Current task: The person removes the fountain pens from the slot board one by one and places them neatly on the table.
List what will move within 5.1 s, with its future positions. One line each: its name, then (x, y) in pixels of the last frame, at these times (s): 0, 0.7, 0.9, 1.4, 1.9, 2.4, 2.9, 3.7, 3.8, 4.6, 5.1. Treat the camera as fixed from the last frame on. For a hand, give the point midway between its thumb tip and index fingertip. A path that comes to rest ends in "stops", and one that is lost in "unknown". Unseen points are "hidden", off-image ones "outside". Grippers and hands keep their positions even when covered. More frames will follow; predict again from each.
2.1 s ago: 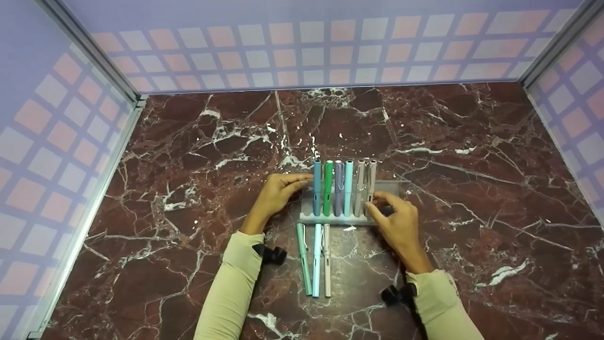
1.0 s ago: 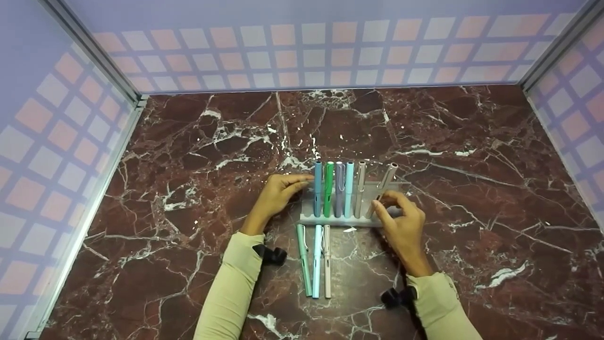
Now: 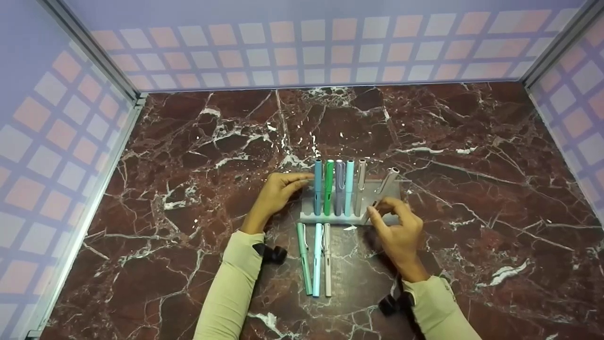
beige fountain pen: (378, 196) (359, 219) (356, 223) (351, 230) (350, 230) (345, 237) (344, 246) (344, 256) (343, 257) stops
right hand: (371, 201) (354, 221) (350, 226) (346, 232) (345, 233) (342, 240) (341, 249) (340, 260) stops

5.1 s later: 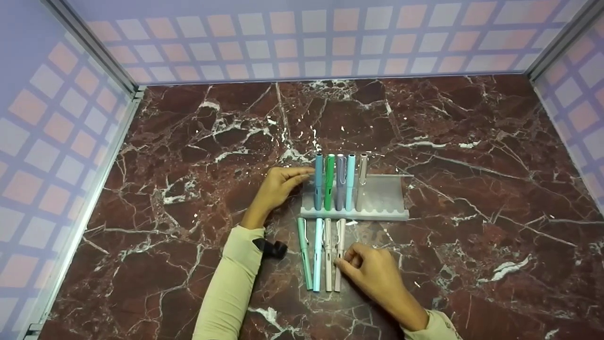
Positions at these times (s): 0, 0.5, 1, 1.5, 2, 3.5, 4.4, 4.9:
beige fountain pen: (361, 182) (361, 182) (361, 182) (361, 182) (361, 182) (369, 182) (374, 210) (362, 232)
right hand: (338, 259) (336, 255) (338, 249) (357, 211) (366, 183) (364, 186) (369, 211) (359, 235)

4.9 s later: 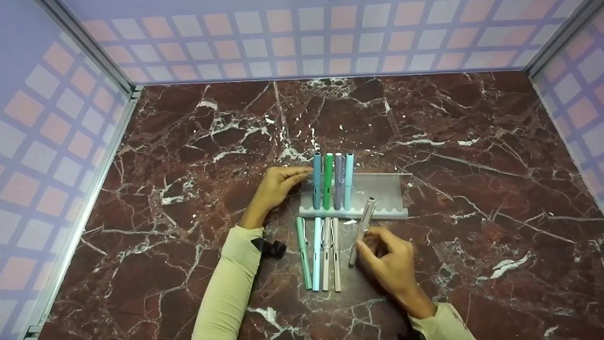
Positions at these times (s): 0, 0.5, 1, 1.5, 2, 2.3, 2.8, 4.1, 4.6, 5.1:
beige fountain pen: (361, 231) (356, 241) (350, 251) (349, 254) (347, 254) stops
right hand: (358, 234) (352, 244) (349, 253) (346, 256) (343, 256) (343, 256) (342, 254) (361, 189) (348, 188) (344, 192)

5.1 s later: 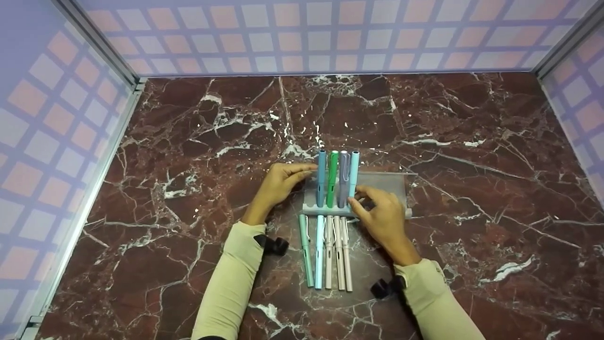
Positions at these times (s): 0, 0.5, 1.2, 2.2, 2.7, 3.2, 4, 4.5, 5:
light blue fountain pen: (353, 179) (360, 177) (372, 191) (367, 244) (366, 251) (365, 251) (360, 253) (356, 253) (355, 254)
right hand: (348, 191) (353, 187) (362, 198) (363, 250) (365, 254) (366, 256) (359, 258) stops

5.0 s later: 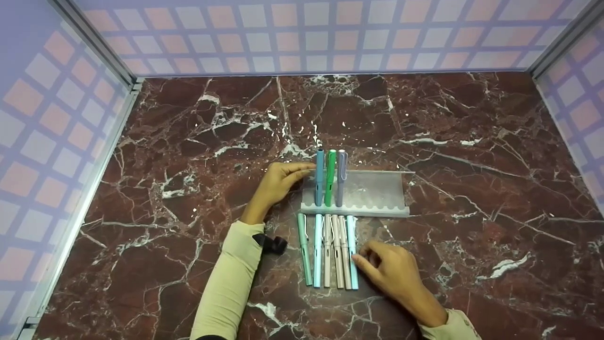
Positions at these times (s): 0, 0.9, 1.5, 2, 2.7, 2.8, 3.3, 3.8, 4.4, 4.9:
purple fountain pen: (341, 178) (341, 178) (340, 178) (340, 178) (356, 173) (360, 174) (373, 195) (373, 219) (370, 242) (369, 250)
right hand: (355, 254) (359, 203) (341, 179) (338, 182) (352, 174) (356, 176) (368, 196) (369, 220) (367, 242) (365, 250)

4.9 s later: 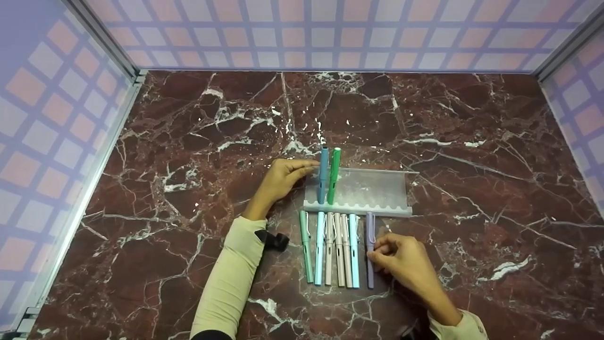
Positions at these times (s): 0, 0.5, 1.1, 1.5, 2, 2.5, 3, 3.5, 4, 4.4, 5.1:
bright green fountain pen: (333, 176) (333, 176) (333, 176) (333, 176) (333, 176) (333, 176) (333, 176) (333, 176) (334, 176) (335, 176) (348, 174)
right hand: (367, 249) (365, 250) (362, 248) (361, 248) (365, 243) (372, 230) (360, 207) (341, 184) (331, 184) (328, 185) (341, 178)

